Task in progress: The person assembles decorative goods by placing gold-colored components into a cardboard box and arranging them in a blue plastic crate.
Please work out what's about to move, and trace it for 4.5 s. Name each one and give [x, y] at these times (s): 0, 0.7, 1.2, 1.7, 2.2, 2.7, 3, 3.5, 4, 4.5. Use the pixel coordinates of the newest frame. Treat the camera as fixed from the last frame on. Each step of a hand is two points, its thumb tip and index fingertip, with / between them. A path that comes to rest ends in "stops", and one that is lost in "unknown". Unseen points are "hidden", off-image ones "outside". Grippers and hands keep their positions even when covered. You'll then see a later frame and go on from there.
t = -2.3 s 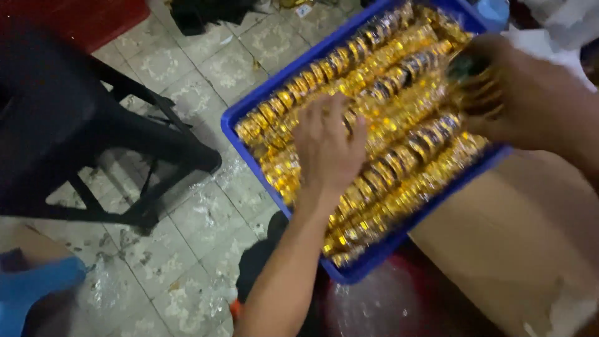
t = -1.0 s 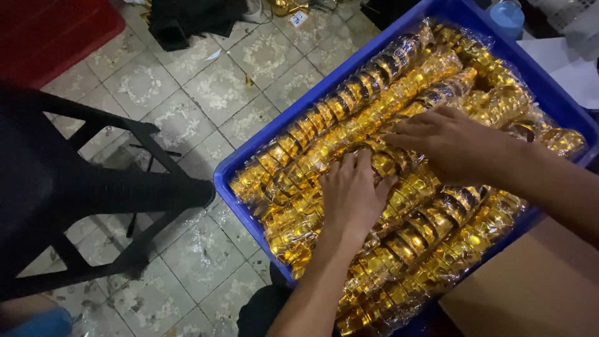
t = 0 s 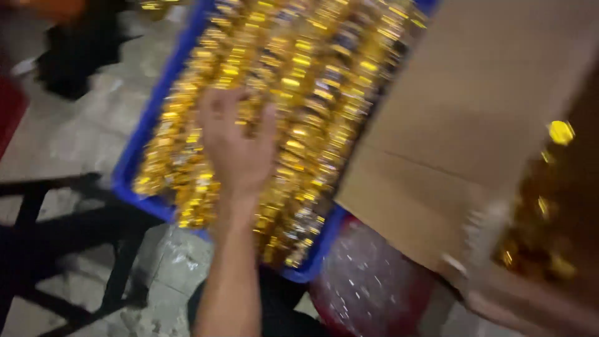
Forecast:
short clear plastic sleeve of gold caps: hidden hidden [539, 151] outside outside outside outside outside outside outside
left hand: [275, 108]/[253, 97] [309, 106]/[301, 103] [329, 119]/[330, 112] outside outside outside outside outside outside outside

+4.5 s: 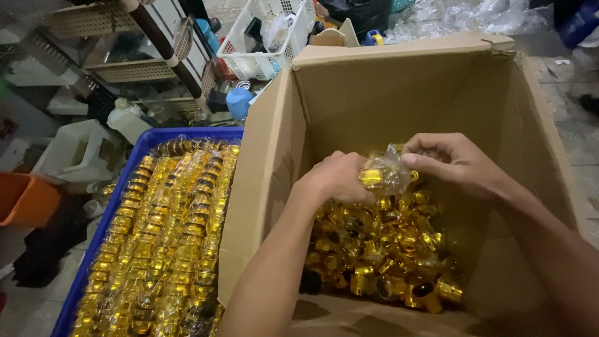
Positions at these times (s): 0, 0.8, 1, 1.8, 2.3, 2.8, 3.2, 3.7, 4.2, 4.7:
short clear plastic sleeve of gold caps: [382, 174] [389, 164] [391, 167] [396, 166] [395, 158] [395, 156] [394, 154] [400, 159] [404, 163] [406, 163]
left hand: [373, 203]/[364, 186] [391, 151]/[386, 156] [387, 153]/[380, 157] [394, 155]/[391, 157] [386, 143]/[392, 141] [386, 140]/[392, 135] [383, 141]/[395, 135] [392, 144]/[402, 137] [398, 145]/[398, 144] [402, 148]/[401, 144]
right hand: [404, 161]/[400, 170] [408, 164]/[403, 163] [409, 157]/[410, 158] [409, 156]/[409, 149] [407, 155]/[407, 154] [413, 149]/[417, 144] [407, 152]/[404, 150] [402, 158]/[407, 141] [405, 153]/[408, 145] [404, 150]/[414, 143]

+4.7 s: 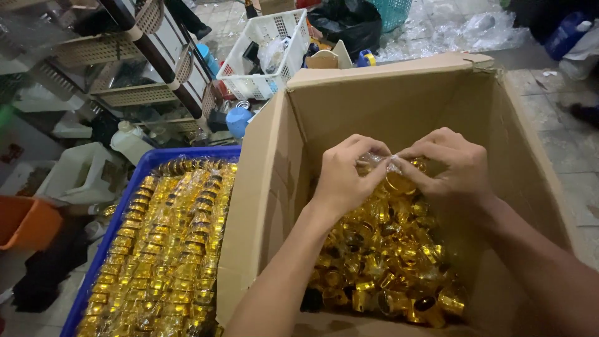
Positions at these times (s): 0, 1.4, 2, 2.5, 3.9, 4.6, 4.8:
left hand: [389, 160]/[389, 157] [397, 166]/[395, 152] [389, 163]/[393, 158] [393, 167]/[394, 165] [391, 165]/[394, 162] [402, 161]/[401, 157] [398, 161]/[400, 158]
right hand: [393, 162]/[401, 155] [400, 154]/[402, 154] [402, 167]/[404, 157] [402, 163]/[408, 163] [402, 164]/[404, 164] [411, 157]/[408, 156] [408, 157]/[406, 155]

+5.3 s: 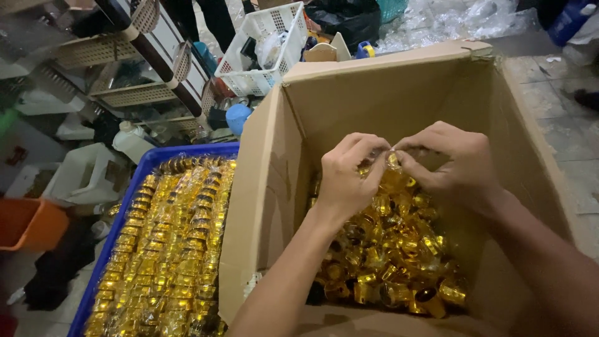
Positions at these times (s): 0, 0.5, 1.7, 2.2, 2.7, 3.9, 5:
short clear plastic sleeve of gold caps: [392, 170] [392, 171] [384, 170] [376, 172] [368, 163] [394, 157] [382, 157]
left hand: [384, 151]/[388, 148] [386, 153]/[389, 149] [383, 158]/[382, 156] [371, 160]/[368, 159] [368, 148]/[363, 148] [399, 199]/[384, 166] [362, 188]/[359, 150]
right hand: [398, 155]/[398, 150] [403, 155]/[403, 149] [465, 107]/[464, 107] outside/[591, 3] [371, 166]/[378, 138] [426, 143]/[433, 140] [443, 128]/[436, 157]

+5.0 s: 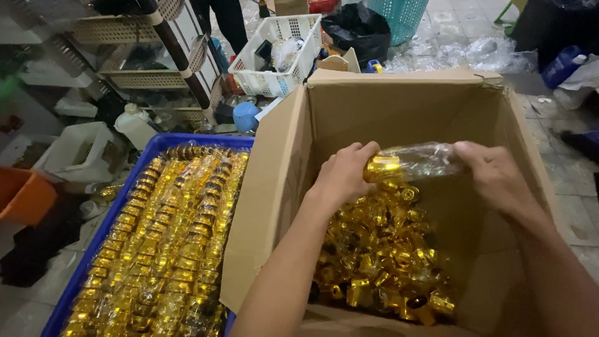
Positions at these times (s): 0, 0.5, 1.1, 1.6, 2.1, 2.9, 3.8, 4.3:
short clear plastic sleeve of gold caps: [398, 164] [403, 176] [402, 163] [398, 164] [402, 172] [395, 179] [392, 180] [378, 154]
left hand: [376, 191]/[376, 156] [377, 193]/[385, 158] [379, 183]/[380, 150] [374, 191]/[377, 155] [374, 194]/[377, 160] [359, 190]/[362, 177] [362, 194]/[364, 181] [344, 172]/[347, 169]
right hand: [458, 144]/[447, 170] [443, 179]/[438, 149] [452, 164]/[458, 149] [459, 151]/[468, 148] [442, 185]/[437, 166] [427, 193]/[422, 188] [395, 198]/[405, 188] [462, 155]/[462, 147]

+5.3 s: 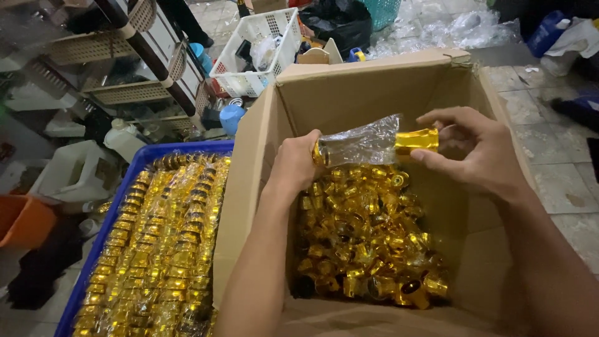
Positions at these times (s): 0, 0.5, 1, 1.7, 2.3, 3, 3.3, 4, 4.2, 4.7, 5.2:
short clear plastic sleeve of gold caps: [351, 146] [363, 154] [369, 156] [376, 155] [378, 162] [376, 170] [376, 168] [378, 171] [379, 163] [383, 163] [379, 170]
gold cap with black interior: [417, 141] [402, 132] [387, 149] [376, 156] [376, 166] [378, 173] [380, 169] [375, 171] [381, 162] [382, 162] [375, 172]
left hand: [299, 166]/[318, 157] [342, 183]/[344, 171] [355, 200]/[362, 177] [374, 192]/[370, 166] [367, 191]/[367, 175] [351, 189]/[358, 178] [341, 190]/[359, 175] [366, 203]/[362, 177] [373, 183]/[359, 165] [375, 189]/[369, 166] [374, 202]/[370, 175]
right hand: [416, 155]/[424, 124] [396, 173]/[401, 136] [390, 187]/[388, 140] [395, 170]/[391, 161] [403, 179]/[400, 171] [394, 188]/[406, 192] [394, 195]/[405, 180] [394, 188]/[392, 178] [397, 189]/[396, 181] [395, 184]/[394, 179] [394, 181]/[384, 184]

